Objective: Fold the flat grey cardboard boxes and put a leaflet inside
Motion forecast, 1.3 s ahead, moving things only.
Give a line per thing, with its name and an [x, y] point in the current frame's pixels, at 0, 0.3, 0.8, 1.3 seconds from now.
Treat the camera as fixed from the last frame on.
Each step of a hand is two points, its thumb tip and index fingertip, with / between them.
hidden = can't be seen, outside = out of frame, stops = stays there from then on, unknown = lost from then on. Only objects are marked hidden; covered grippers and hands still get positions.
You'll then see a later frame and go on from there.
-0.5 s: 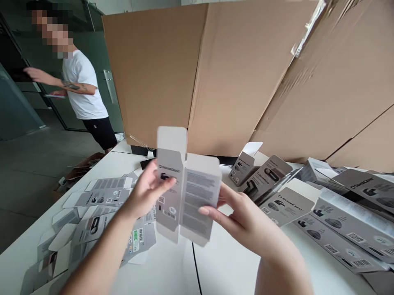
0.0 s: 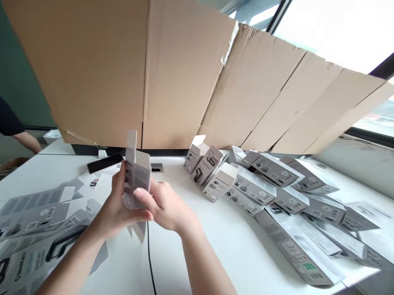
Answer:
flat grey cardboard box: [137, 180] [132, 189] [130, 184] [72, 220]
left hand: [150, 208]/[125, 160] [139, 218]/[136, 165] [132, 212]/[130, 165] [96, 193]/[92, 187]
right hand: [132, 188]/[136, 195] [130, 207]/[135, 166] [150, 186]/[156, 155] [181, 174]/[184, 179]

